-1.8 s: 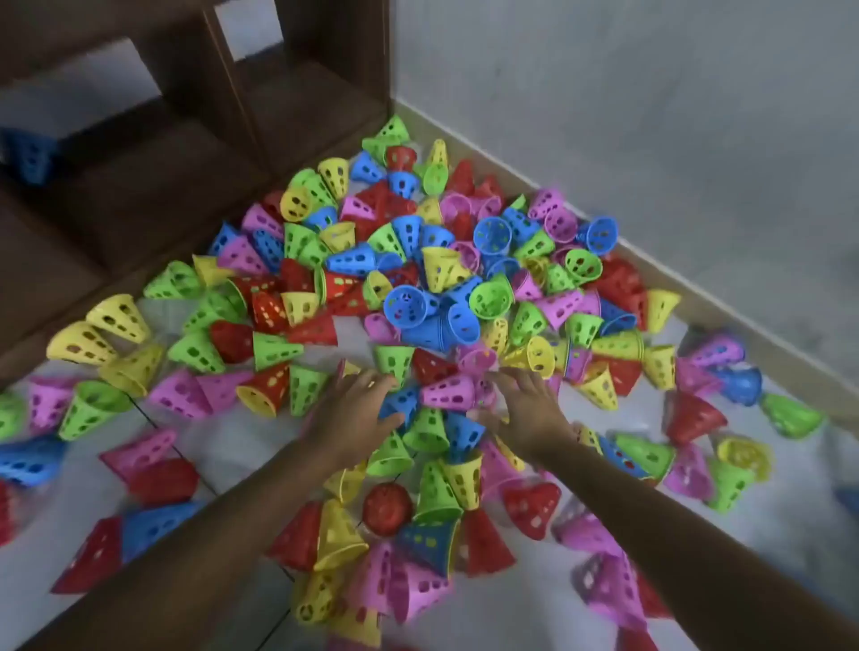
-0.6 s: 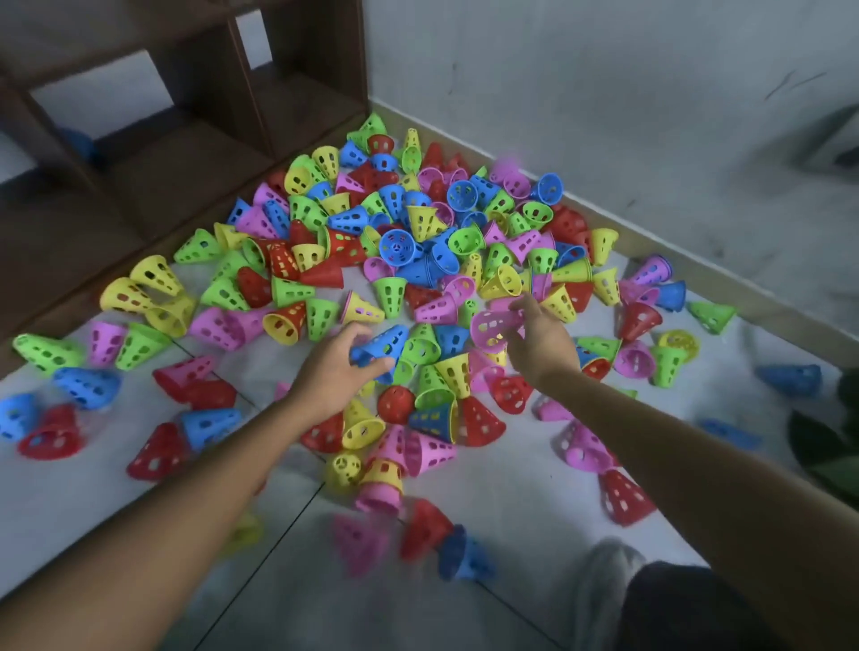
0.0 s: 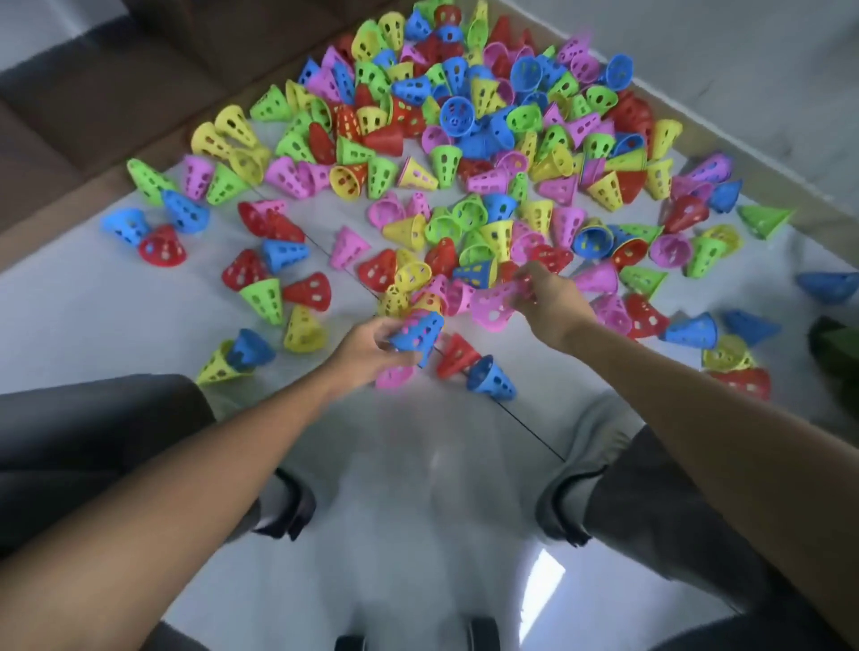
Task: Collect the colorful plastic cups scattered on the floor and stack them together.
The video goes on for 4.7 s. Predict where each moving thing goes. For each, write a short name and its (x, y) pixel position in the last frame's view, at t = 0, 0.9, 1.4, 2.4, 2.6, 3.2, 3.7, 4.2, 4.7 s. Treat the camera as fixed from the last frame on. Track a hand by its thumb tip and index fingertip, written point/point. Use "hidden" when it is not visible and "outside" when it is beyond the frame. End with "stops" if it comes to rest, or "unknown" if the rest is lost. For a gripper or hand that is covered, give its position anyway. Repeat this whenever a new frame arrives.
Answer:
blue plastic cup: (419, 336) (410, 418) hidden hidden hidden hidden hidden hidden hidden
pink plastic cup: (495, 305) (448, 379) (411, 417) (411, 417) (411, 417) hidden hidden hidden hidden
pink plastic cup: (395, 375) (395, 375) (395, 375) (397, 343) (402, 341) (413, 426) (416, 446) (416, 446) hidden
red plastic cup: (456, 356) (456, 356) (456, 356) (461, 338) (474, 322) (469, 345) (441, 369) (412, 409) (413, 428)
blue plastic cup: (490, 378) (490, 378) (490, 378) (473, 371) (480, 355) (486, 370) (480, 385) (485, 406) (452, 393)
left hand: (420, 359)/(410, 335) (389, 427)/(391, 396) (367, 366)/(357, 346) (398, 335)/(394, 329) (415, 353)/(396, 316) (427, 423)/(419, 385) (437, 384)/(437, 362) (394, 397)/(374, 404) (395, 419)/(381, 407)
right hand: (515, 293)/(517, 276) (462, 373)/(458, 354) (419, 403)/(413, 378) (460, 364)/(462, 327) (468, 346)/(475, 321) (476, 362)/(478, 336) (484, 380)/(458, 357) (480, 409)/(472, 398) (447, 408)/(452, 386)

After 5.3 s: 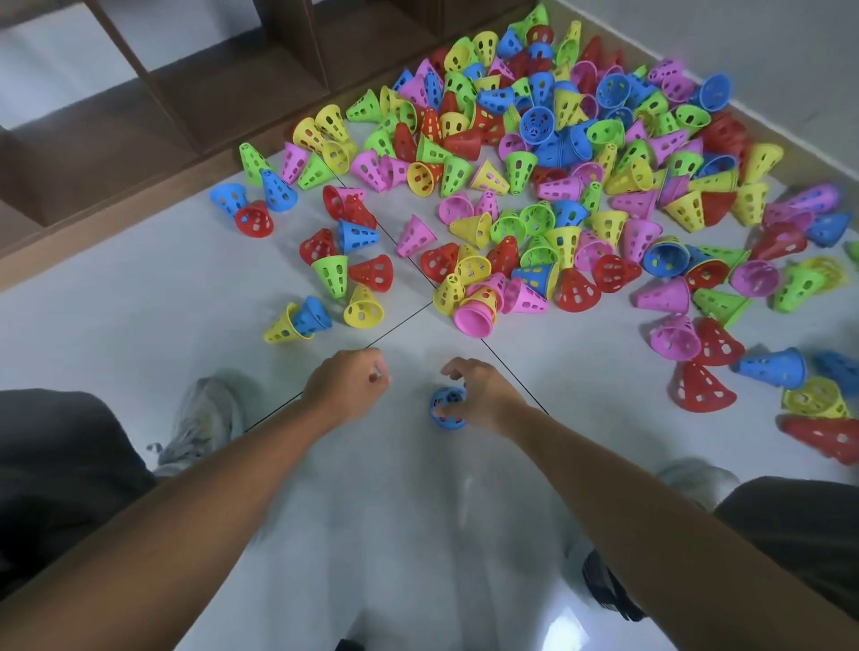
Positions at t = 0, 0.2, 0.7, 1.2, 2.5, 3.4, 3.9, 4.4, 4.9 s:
yellow and blue cup pair: (298, 321) (298, 321) (314, 315) (314, 321) (423, 402) (453, 406) hidden hidden hidden
nested pink and yellow cups: (479, 309) (479, 309) (478, 308) (478, 304) (506, 345) (481, 349) (456, 405) (459, 371) (459, 371)
left hand: (384, 377)/(382, 374) (375, 366)/(374, 366) (326, 332)/(309, 295) (328, 333)/(311, 306) (454, 391)/(429, 382) (421, 414)/(411, 399) (402, 416)/(394, 410) (416, 389)/(410, 388) (437, 316)/(430, 309)
right hand: (438, 408)/(445, 375) (445, 354)/(463, 337) (461, 309)/(500, 278) (458, 303)/(477, 286) (495, 322)/(506, 339) (454, 370)/(487, 346) (447, 425)/(466, 396) (474, 394)/(478, 355) (513, 322)/(540, 295)

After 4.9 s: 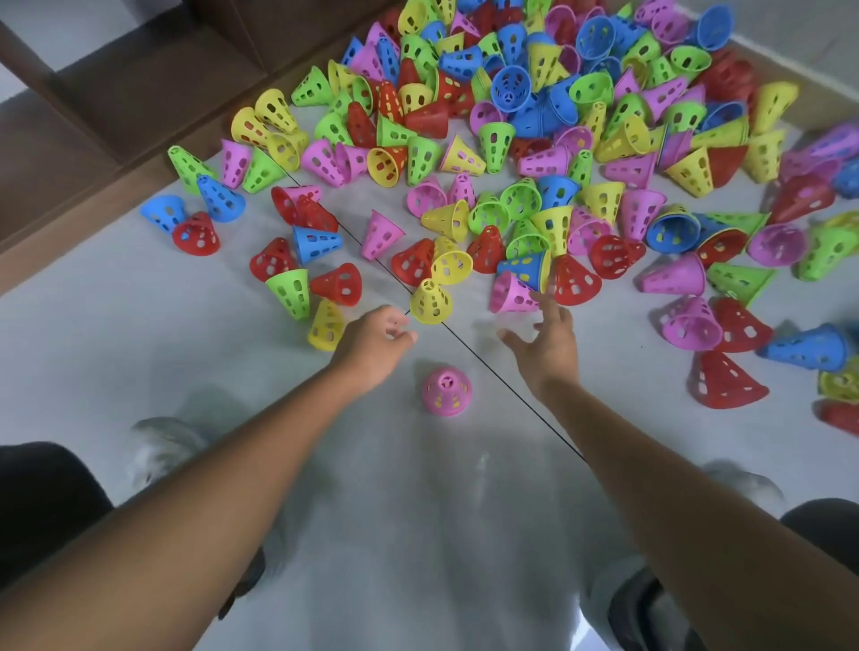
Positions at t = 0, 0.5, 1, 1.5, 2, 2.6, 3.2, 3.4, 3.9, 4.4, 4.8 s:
yellow plastic cup: (431, 302) (436, 303) (430, 309) (447, 328) (444, 397) (436, 402) (436, 402) (436, 402) hidden hidden hidden
pink plastic cup: (511, 295) (511, 295) (505, 295) (544, 309) (545, 343) (463, 305) (424, 363) (423, 374) (422, 422) stops
blue cup with yellow cup inside: (526, 270) (526, 270) (527, 267) (580, 295) (592, 338) (527, 322) (563, 361) (558, 361) (514, 329) (471, 316) (450, 381)
left hand: (412, 334)/(404, 325) (440, 311)/(439, 284) (432, 312)/(429, 288) (450, 332)/(443, 308) (446, 388)/(446, 356) (492, 309)/(457, 290) (432, 372)/(430, 331) (432, 381)/(431, 344) (492, 351)/(473, 314) (473, 362)/(463, 311) (434, 406)/(443, 370)
right hand: (502, 330)/(531, 294) (498, 326)/(516, 273) (510, 317)/(517, 282) (541, 340)/(555, 319) (535, 372)/(558, 355) (482, 342)/(506, 326) (573, 359)/(568, 354) (569, 358)/(561, 353) (544, 339)/(557, 336) (519, 336)/(525, 346) (525, 369)/(532, 373)

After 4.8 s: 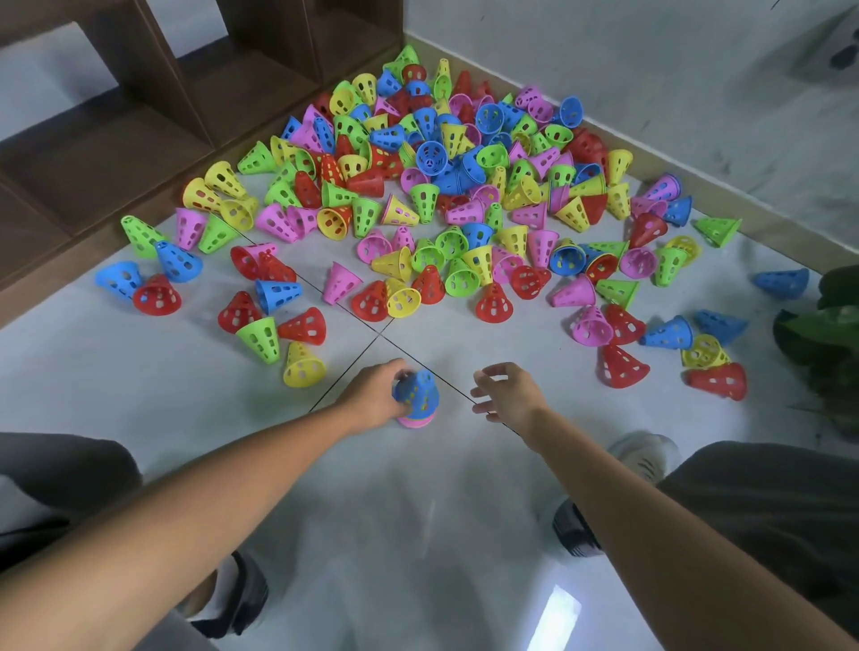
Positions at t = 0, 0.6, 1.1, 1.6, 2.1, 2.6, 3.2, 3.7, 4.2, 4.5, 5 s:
red plastic cup: (369, 302) (369, 302) (373, 299) (371, 322) (379, 326) (417, 406) (402, 411) hidden hidden hidden hidden
red plastic cup: (493, 303) (493, 303) (487, 303) (484, 323) (482, 318) (480, 329) (418, 396) (387, 368) (354, 344) stops
yellow plastic cup: (302, 365) (302, 365) (302, 365) (302, 365) (302, 365) (302, 365) (302, 365) (302, 365) (302, 365) (311, 358) (310, 320)
left hand: (409, 414)/(412, 384) (380, 352)/(376, 338) (380, 313)/(370, 285) (381, 317)/(365, 306) (391, 342)/(375, 297) (414, 432)/(411, 389) (311, 394)/(312, 376) (282, 362)/(281, 352) (296, 341)/(278, 363) (321, 343)/(304, 369) (320, 321)/(310, 319)
right hand: (477, 372)/(483, 376) (468, 347)/(473, 345) (475, 304)/(479, 282) (472, 332)/(477, 322) (463, 329)/(490, 292) (452, 361)/(483, 330) (411, 419)/(416, 384) (381, 382)/(381, 352) (340, 348)/(349, 326) (372, 282)/(373, 286) (381, 320)/(382, 306)

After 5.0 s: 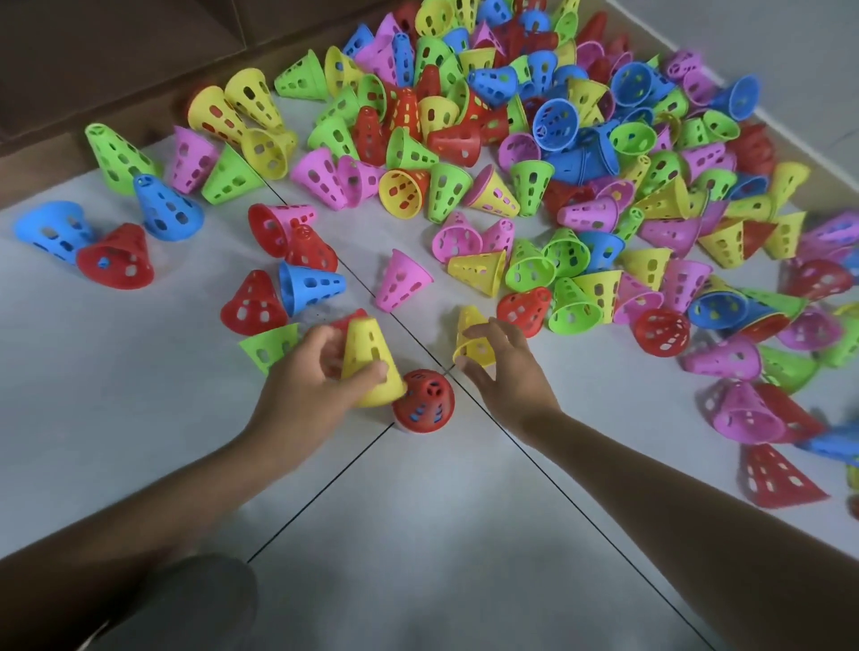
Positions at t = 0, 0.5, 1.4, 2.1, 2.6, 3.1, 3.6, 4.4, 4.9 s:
yellow plastic cup: (370, 362) (441, 390) (378, 408) hidden hidden hidden hidden hidden hidden
yellow plastic cup: (472, 338) (508, 371) (417, 384) (386, 387) (386, 387) hidden hidden hidden hidden
red plastic cup: (346, 323) (346, 323) (337, 366) (328, 320) (383, 330) (386, 395) (369, 417) hidden hidden
pink plastic cup: (401, 279) (401, 279) (401, 279) (401, 279) (401, 279) (453, 272) (376, 380) (333, 366) (313, 378)
green plastic cup: (271, 348) (271, 348) (271, 348) (271, 348) (273, 351) (274, 354) (275, 358) (247, 326) (280, 309)
left hand: (386, 368)/(365, 354) (452, 409)/(446, 366) (323, 385)/(327, 335) (336, 349)/(322, 308) (388, 346)/(383, 305) (396, 408)/(397, 312) (276, 370)/(281, 329) (240, 347)/(238, 299) (276, 327)/(264, 304)
right hand: (462, 360)/(464, 337) (484, 394)/(523, 377) (394, 423)/(425, 367) (438, 351)/(436, 336) (421, 305)/(387, 253) (432, 298)/(458, 254) (369, 397)/(380, 355) (323, 389)/(336, 341) (314, 404)/(345, 336)

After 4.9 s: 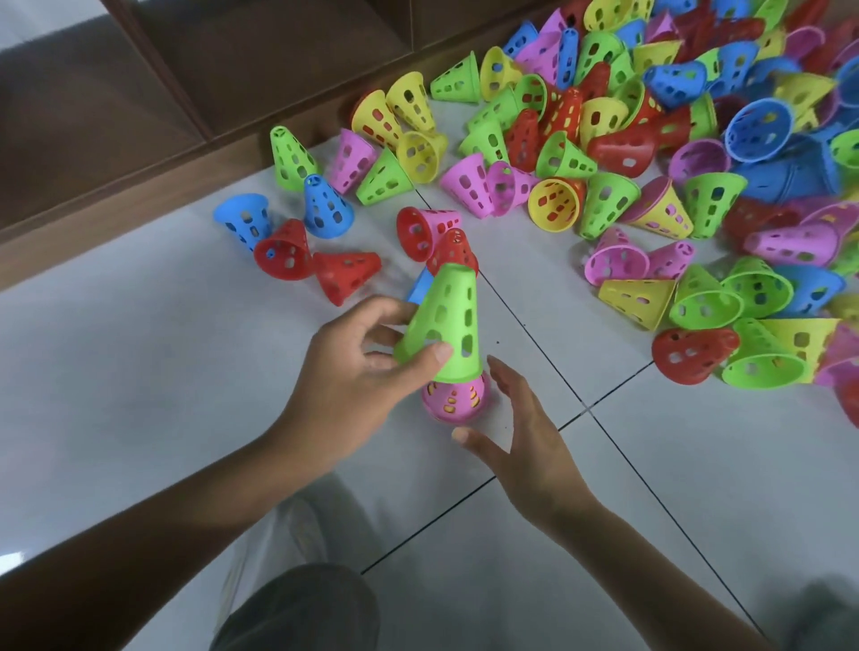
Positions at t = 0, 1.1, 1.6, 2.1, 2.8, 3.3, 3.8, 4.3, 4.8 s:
green plastic cup: (444, 326) (456, 387) (456, 387) (456, 387) hidden hidden hidden hidden hidden
red plastic cup: (345, 274) (347, 256) (340, 276) (393, 291) (453, 406) hidden hidden hidden hidden
blue plastic cup: (421, 286) (421, 286) (481, 320) (538, 350) (528, 349) (452, 385) stops
red plastic cup: (285, 251) (285, 251) (285, 251) (285, 251) (285, 251) (285, 251) (285, 251) (292, 250) (311, 286)
left hand: (450, 350)/(433, 321) (342, 287)/(343, 251) (339, 307)/(325, 263) (417, 325)/(402, 275) (425, 393)/(430, 362) (347, 359)/(354, 351) (306, 296)/(313, 279) (304, 273)/(296, 229) (323, 273)/(316, 282)
right hand: (456, 428)/(491, 357) (442, 312)/(430, 248) (473, 340)/(483, 290) (534, 374)/(581, 311) (539, 380)/(542, 338) (451, 399)/(446, 352) (484, 326)/(482, 309) (440, 265)/(436, 216) (446, 288)/(424, 233)

